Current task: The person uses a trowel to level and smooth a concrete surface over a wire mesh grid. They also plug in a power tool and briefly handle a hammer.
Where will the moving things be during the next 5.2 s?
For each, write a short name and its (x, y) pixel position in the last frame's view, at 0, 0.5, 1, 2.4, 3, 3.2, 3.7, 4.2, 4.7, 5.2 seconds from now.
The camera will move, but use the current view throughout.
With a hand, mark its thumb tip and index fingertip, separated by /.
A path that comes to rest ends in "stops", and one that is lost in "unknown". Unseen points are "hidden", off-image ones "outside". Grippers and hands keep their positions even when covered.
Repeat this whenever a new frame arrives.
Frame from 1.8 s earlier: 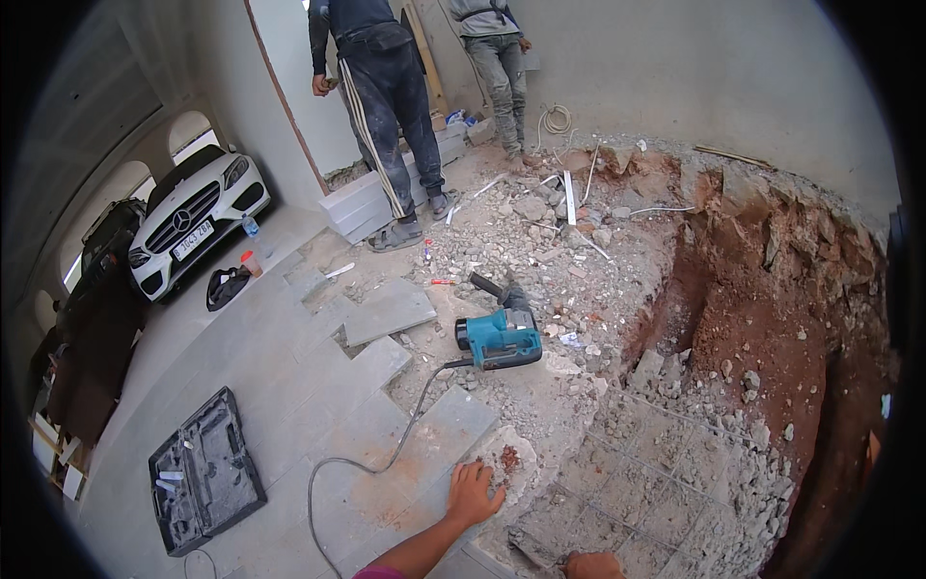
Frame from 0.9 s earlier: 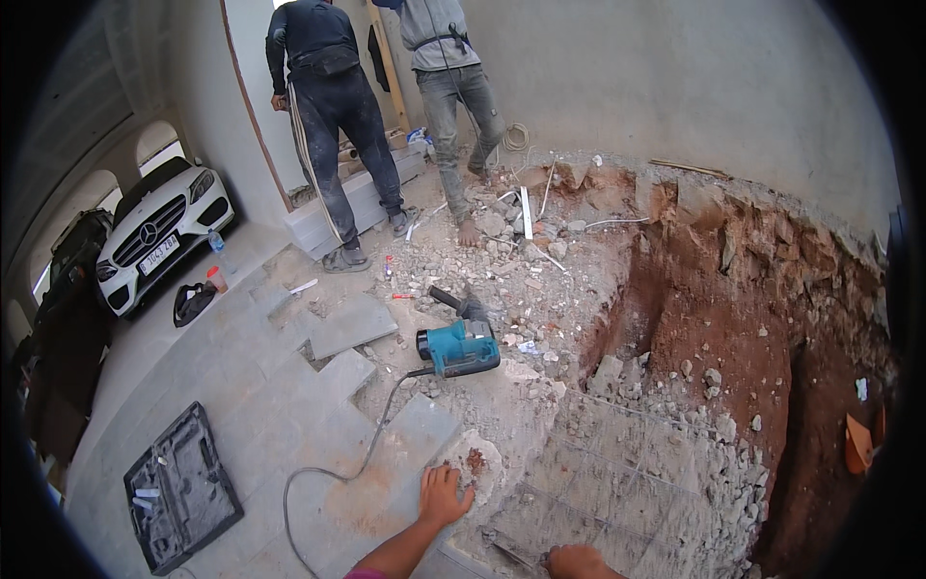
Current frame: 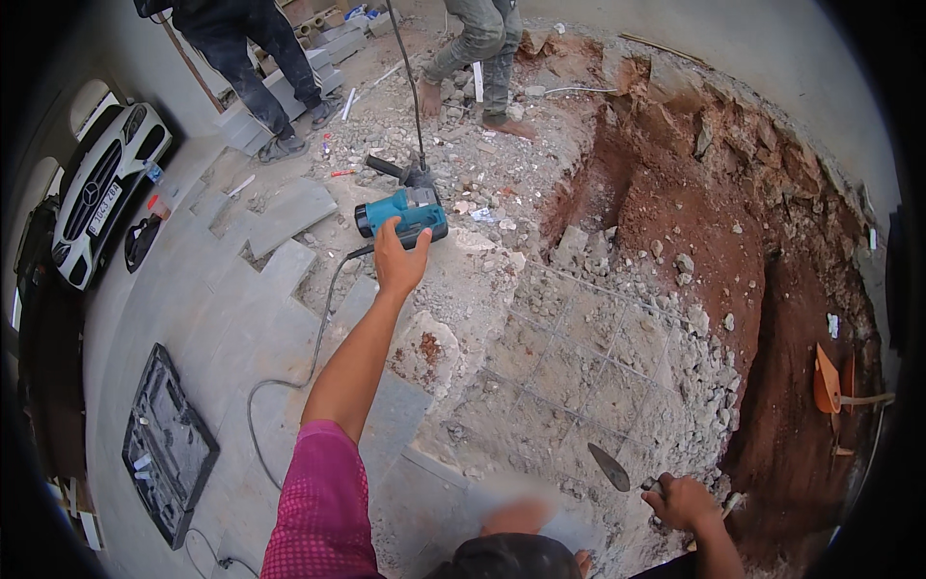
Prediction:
pointed trowel with wooden handle: (622, 476) (565, 481) (588, 533) stops
black power cord with plug: (411, 80) (458, 107) (498, 135) outside outside outside outside outside hidden hidden
left hand: (427, 235)/(398, 220) (501, 191)/(468, 169) (559, 191)/(542, 176) outside outside outside outside outside outside unknown
right hand: (646, 497)/(666, 492) (595, 507)/(603, 492) (659, 536)/(667, 525) outside outside outside outside outside outside outside

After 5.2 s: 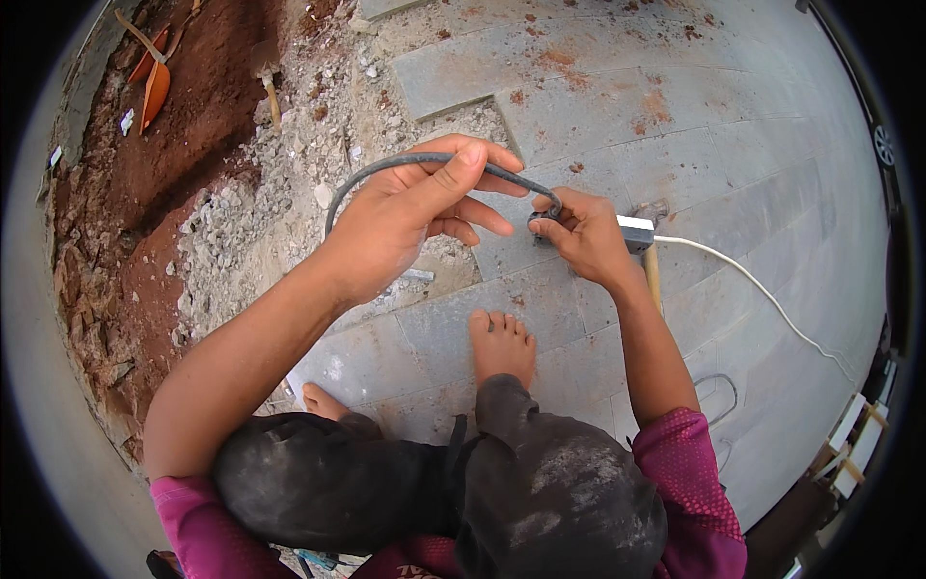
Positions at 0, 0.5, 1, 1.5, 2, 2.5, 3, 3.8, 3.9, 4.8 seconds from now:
black power cord with plug: (434, 156) (464, 137) (449, 183) (432, 190) (425, 199) (420, 209) (415, 213) (407, 223) (407, 224) (382, 300)
white power strip: (625, 232) (625, 232) (572, 261) (566, 259) (561, 258) (572, 261) (575, 262) (557, 260) (553, 264) hidden
left hand: (468, 136)/(508, 167) (513, 228)/(496, 220) (564, 289)/(556, 239) (561, 283)/(553, 233) (562, 284)/(555, 237) (565, 282)/(558, 233) (564, 281)/(560, 236) (564, 285)/(553, 238) (564, 286)/(549, 236) (591, 245)/(580, 242)
right hand: (536, 223)/(540, 213) (560, 198)/(589, 204) (563, 245)/(574, 240) (565, 244)/(578, 236) (562, 248)/(571, 235) (566, 245)/(571, 231) (571, 243)/(575, 230) (563, 254)/(569, 249) (560, 259)/(565, 254) (596, 233)/(596, 228)

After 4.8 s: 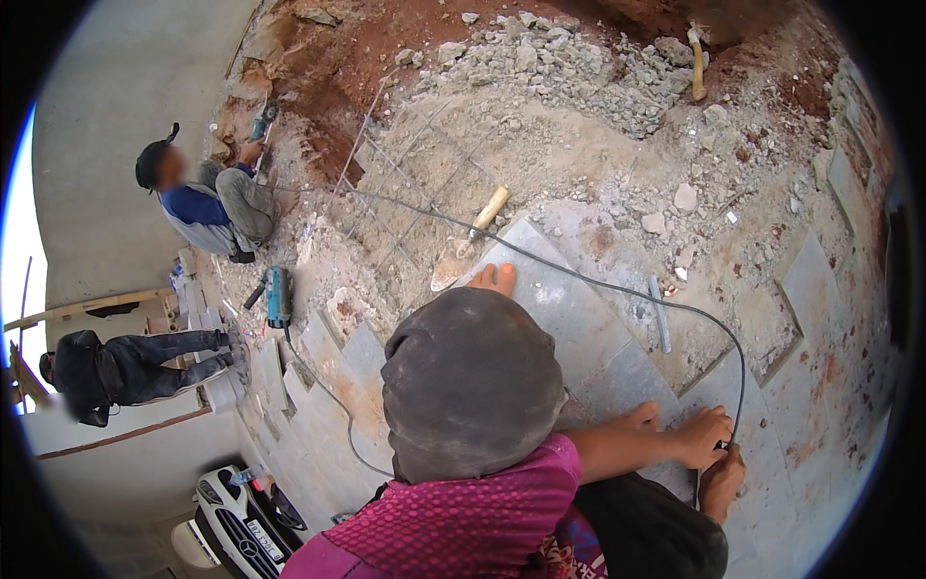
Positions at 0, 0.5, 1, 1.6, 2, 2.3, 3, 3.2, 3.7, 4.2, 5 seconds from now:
pointed trowel with wooden handle: (470, 240) (470, 240) (470, 240) (470, 240) (470, 240) (470, 240) (470, 240) (470, 240) (464, 251) (426, 261) (422, 278)
black power cord with plug: (608, 285) (609, 277) (611, 278) (602, 272) (604, 269) (532, 194) stops
left hand: (718, 461)/(718, 451) (716, 448)/(717, 441) (724, 448)/(723, 441) (705, 443)/(707, 435) (729, 434)/(734, 407) (745, 228)/(740, 180) (463, 388)/(473, 373) (444, 337)/(439, 322) (426, 327)/(415, 319) (426, 328)/(418, 322) (428, 327)/(422, 324)
right hand: (724, 457)/(726, 455) (722, 446)/(726, 444) (722, 452)/(724, 453) (705, 444)/(714, 445) (741, 439)/(749, 446) (756, 418)/(771, 419) (562, 238)/(566, 226) (511, 236)/(509, 230) (483, 232)/(480, 221) (445, 270)/(449, 252) (434, 295)/(445, 284)

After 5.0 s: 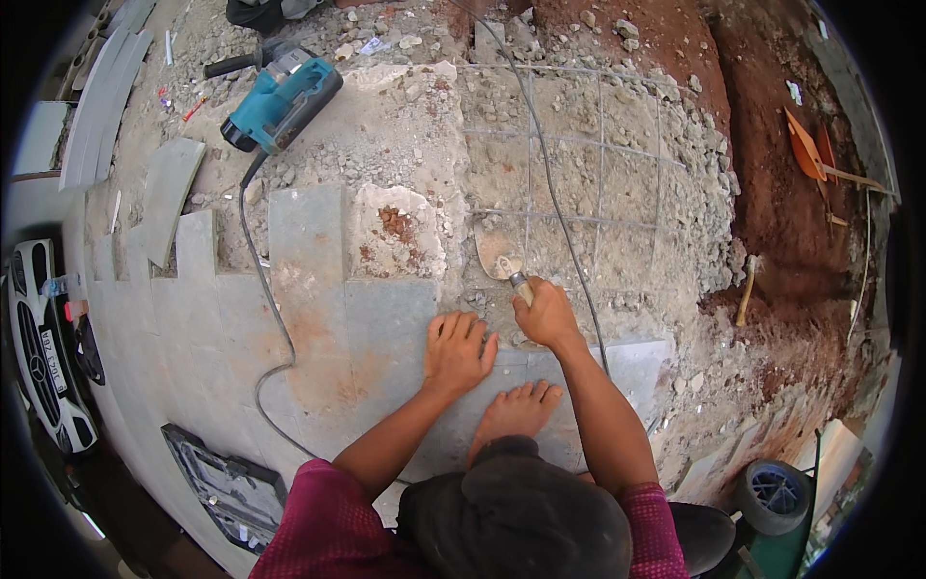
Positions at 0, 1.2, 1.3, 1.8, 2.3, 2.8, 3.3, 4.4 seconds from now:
pointed trowel with wooden handle: (506, 268) (519, 300) (522, 309) (568, 298) (575, 304) (528, 330) (525, 336) (552, 280)
right hand: (521, 309)/(532, 301) (540, 340)/(544, 320) (550, 344)/(553, 324) (591, 333)/(599, 326) (601, 330)/(603, 343) (554, 344)/(570, 362) (543, 360)/(551, 376) (560, 326)/(572, 313)

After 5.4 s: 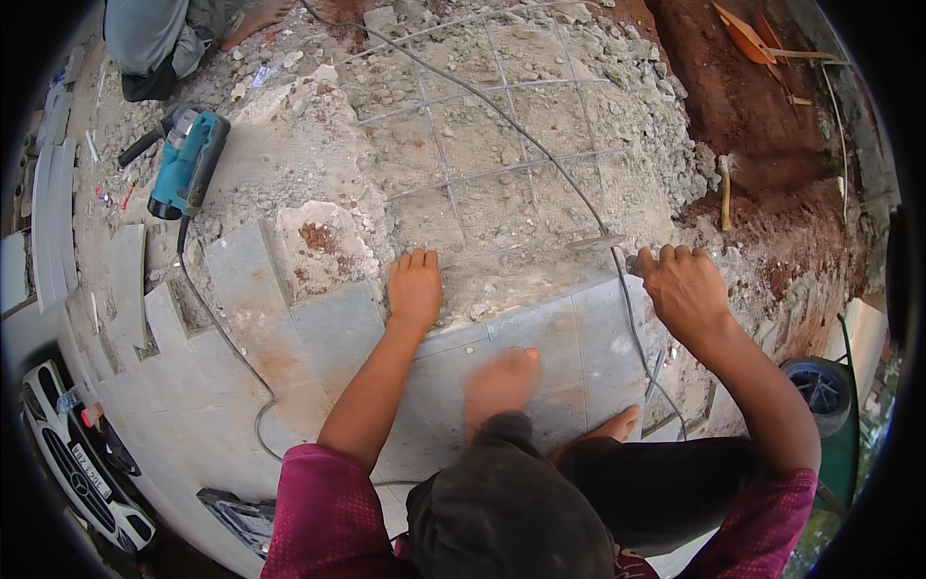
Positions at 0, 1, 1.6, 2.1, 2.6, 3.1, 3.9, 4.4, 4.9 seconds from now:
pointed trowel with wooden handle: (608, 243) (613, 250) (584, 259) (580, 265) (537, 276) (513, 272) (669, 242) (621, 244) (586, 257)
left hand: (436, 277)/(432, 265) (425, 324)/(416, 308) (428, 323)/(420, 308) (428, 323)/(421, 309) (429, 324)/(423, 310) (426, 326)/(416, 309) (429, 319)/(421, 302) (426, 327)/(420, 312) (426, 327)/(421, 313)
right hand: (651, 279)/(650, 265) (656, 278)/(646, 259) (638, 290)/(625, 270) (624, 292)/(619, 269) (581, 305)/(574, 278) (577, 293)/(563, 278) (705, 270)/(701, 258) (668, 272)/(662, 254) (641, 277)/(629, 260)

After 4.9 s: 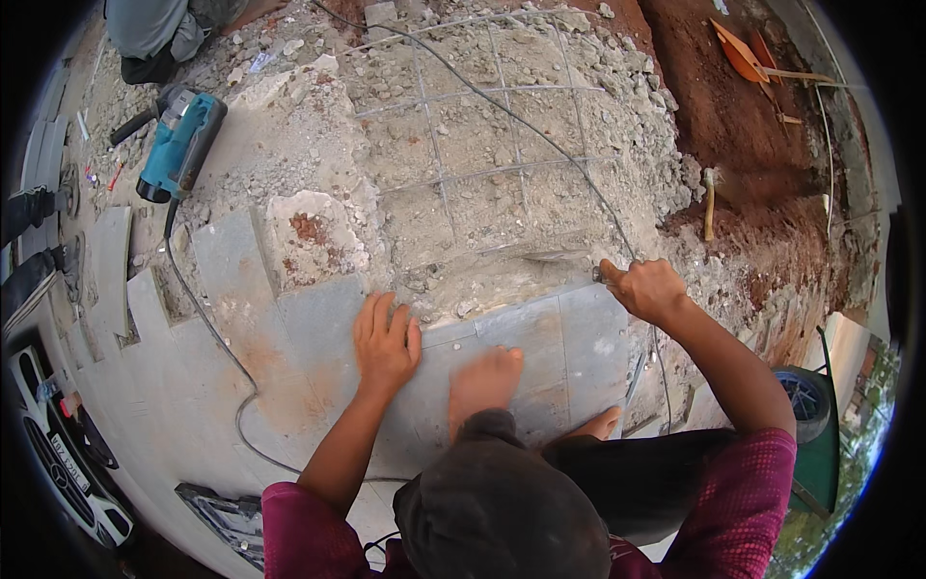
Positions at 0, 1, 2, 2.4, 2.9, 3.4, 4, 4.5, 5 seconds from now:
pointed trowel with wooden handle: (572, 261) (585, 261) (589, 242) (631, 229) (619, 217) (585, 200) (602, 232) (521, 241) (536, 239)
right hand: (624, 283)/(613, 265) (639, 284)/(626, 267) (652, 273)/(631, 246) (686, 255)/(661, 228) (663, 249)/(642, 224) (644, 227)/(627, 212) (657, 255)/(641, 235) (583, 232)/(584, 220) (576, 226)/(587, 210)

